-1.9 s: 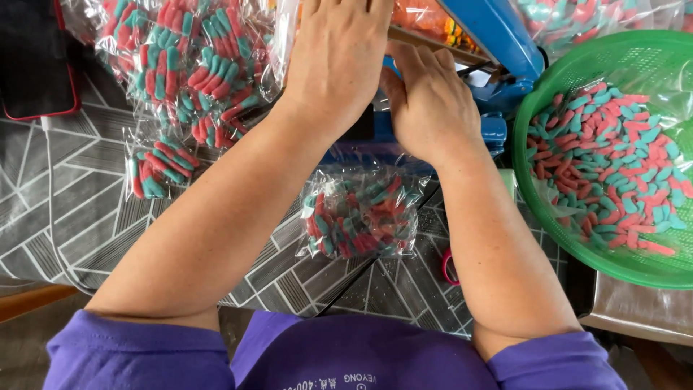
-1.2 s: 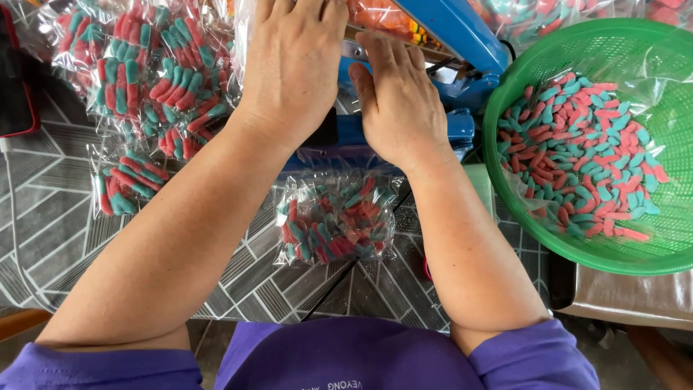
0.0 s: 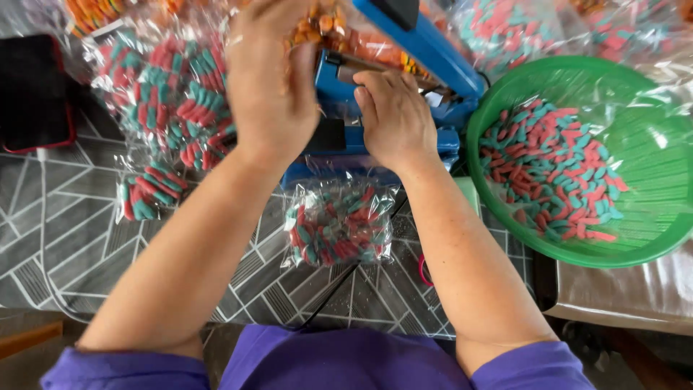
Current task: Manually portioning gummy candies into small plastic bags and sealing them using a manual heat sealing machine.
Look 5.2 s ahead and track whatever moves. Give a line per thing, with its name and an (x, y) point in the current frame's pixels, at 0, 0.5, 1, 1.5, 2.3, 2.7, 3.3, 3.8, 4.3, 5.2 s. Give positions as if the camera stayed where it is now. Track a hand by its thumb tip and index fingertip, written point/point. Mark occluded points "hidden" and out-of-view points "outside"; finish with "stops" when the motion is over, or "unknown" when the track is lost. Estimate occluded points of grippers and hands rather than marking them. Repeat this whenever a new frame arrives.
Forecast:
clear bag filled with pink and blue gummy packets: (339, 221) (339, 221) (321, 232) (343, 226) (348, 257) (342, 260) (367, 281) (341, 240) (339, 227) (342, 230)
blue heat sealer: (363, 147) (381, 149) (381, 149) (381, 149) (381, 149) (381, 149) (381, 149) (381, 149) (381, 149) (369, 148)
left hand: (302, 41)/outside (275, 141)/(260, 113) (299, 147)/(287, 142) (285, 140)/(288, 152) (331, 257)/(332, 269) (385, 385)/(390, 383) (299, 246)/(306, 243) (307, 161)/(286, 145) (284, 137)/(259, 117) (289, 138)/(258, 117)
right hand: (362, 89)/(359, 79) (428, 154)/(422, 143) (345, 203)/(325, 149) (412, 193)/(404, 151) (398, 285)/(399, 279) (374, 353)/(393, 295) (449, 248)/(428, 233) (380, 204)/(374, 199) (367, 180)/(384, 143) (376, 95)/(377, 45)

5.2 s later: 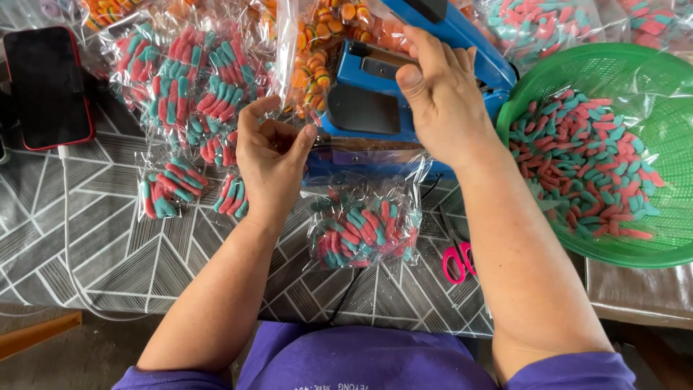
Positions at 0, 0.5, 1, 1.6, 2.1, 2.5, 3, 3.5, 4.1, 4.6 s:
clear bag filled with pink and blue gummy packets: (364, 220) (364, 221) (365, 226) (365, 226) (365, 226) (365, 226) (365, 226) (365, 226) (348, 226) (366, 223)
blue heat sealer: (395, 135) (388, 142) (396, 151) (393, 150) (391, 151) (389, 151) (388, 152) (402, 138) stops
left hand: (312, 125)/(280, 104) (305, 134)/(277, 103) (353, 43)/(395, 4) (356, 66)/(370, 42) (360, 67)/(375, 33) (357, 69)/(372, 41) (359, 69)/(364, 58) (272, 129)/(265, 129) (306, 138)/(307, 149) (312, 142)/(309, 154)
right hand: (410, 78)/(405, 27) (384, 80)/(392, 43) (380, 83)/(388, 63) (387, 85)/(398, 61) (389, 85)/(396, 64) (389, 87)/(395, 65) (390, 84)/(391, 75) (487, 110)/(477, 93) (387, 203)/(371, 139) (432, 188)/(435, 161)

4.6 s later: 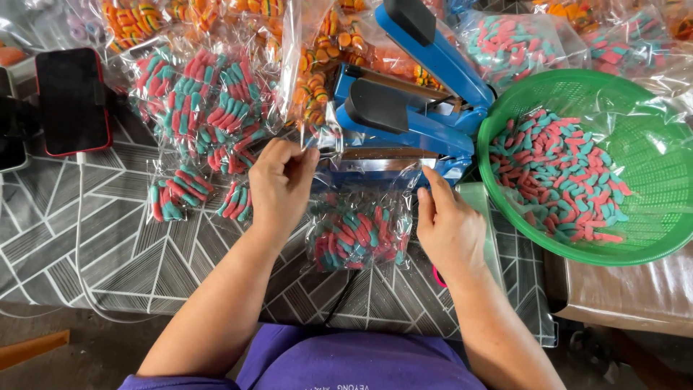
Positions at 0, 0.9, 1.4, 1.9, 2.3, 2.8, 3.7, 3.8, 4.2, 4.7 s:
clear bag filled with pink and blue gummy packets: (360, 225) (367, 243) (350, 240) (356, 257) (380, 247) (384, 266) hidden hidden hidden hidden
left hand: (310, 150)/(307, 160) (317, 220)/(308, 216) (339, 284)/(326, 203) (365, 286)/(337, 238) (381, 289)/(349, 227) (387, 279)/(369, 267) (307, 248)/(317, 231) (271, 232)/(293, 227) (182, 136)/(174, 135) (295, 112)/(279, 79)
right hand: (419, 192)/(421, 168) (453, 224)/(455, 217) (366, 272)/(378, 217) (397, 254)/(388, 229) (401, 287)/(399, 256) (399, 280)/(406, 261) outside (615, 67)/(601, 47) (429, 300)/(411, 281) (419, 309)/(407, 288)

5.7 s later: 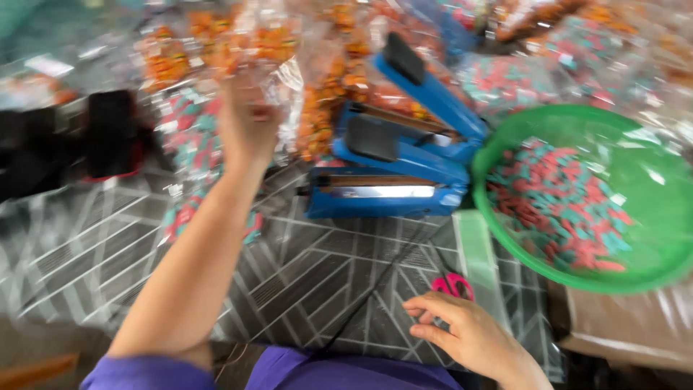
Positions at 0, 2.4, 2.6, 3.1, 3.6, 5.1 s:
clear plastic bag: hidden outside outside (375, 236) (389, 247) (365, 291)
left hand: (272, 103)/(251, 79) (395, 311)/(398, 298) (411, 266)/(417, 254) (323, 257)/(336, 254) (339, 239)/(345, 229) (284, 236)/(280, 256)
right hand: (413, 330)/(404, 307) outside outside (419, 276)/(415, 266) (439, 243)/(435, 246) (456, 269)/(452, 270)

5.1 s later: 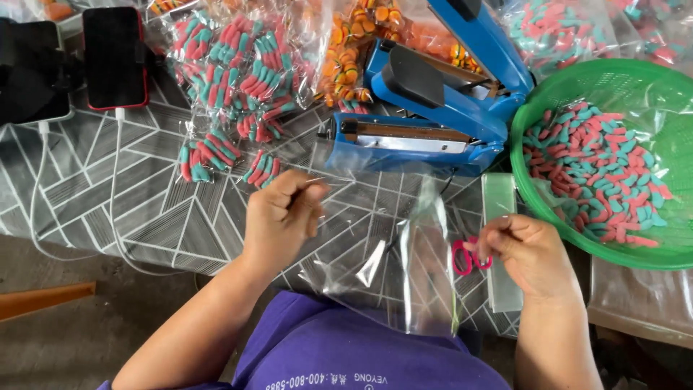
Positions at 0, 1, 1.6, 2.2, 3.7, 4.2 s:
clear plastic bag: (395, 249) (411, 240) (403, 228) (392, 236) (359, 209) (352, 241)
small bunch of pink and blue gummy packets: (208, 156) (208, 156) (208, 156) (208, 156) (234, 200) (310, 192)
left hand: (319, 186)/(313, 207) (370, 219)/(336, 245) (398, 237)/(354, 256) (384, 241)/(356, 207) (344, 222)/(344, 227) (350, 223)/(337, 188)
right hand: (488, 235)/(484, 235) (477, 208)/(511, 198) (401, 268)/(399, 255) (415, 253)/(423, 254) (253, 188)/(242, 188) (314, 172)/(308, 164)

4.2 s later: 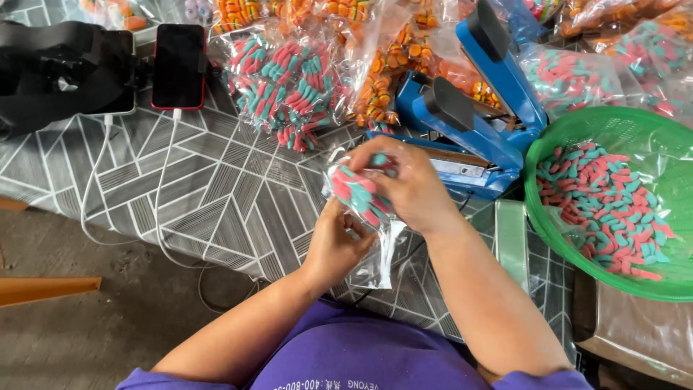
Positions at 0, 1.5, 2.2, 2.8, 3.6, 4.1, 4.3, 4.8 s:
clear plastic bag: (374, 249) (458, 231) (431, 238) (410, 262) (424, 250) (429, 256) (432, 239) (422, 241)
small bunch of pink and blue gummy packets: (360, 190) (458, 237) hidden hidden hidden hidden hidden hidden
handful of pink and blue gummy packets: hidden hidden hidden (283, 124) (322, 131) (435, 223) (447, 230) hidden
left hand: (373, 233)/(364, 198) (427, 238)/(446, 179) (424, 240)/(435, 220) (417, 230)/(418, 216) (423, 239)/(418, 227) (419, 243)/(451, 211) (415, 237)/(451, 195) (418, 239)/(443, 213)
right hand: (354, 177)/(351, 170) (467, 246)/(465, 189) (425, 193)/(419, 188) (300, 129)/(273, 112) (329, 132)/(323, 116) (430, 231)/(433, 223) (451, 249)/(437, 219) (418, 197)/(415, 198)

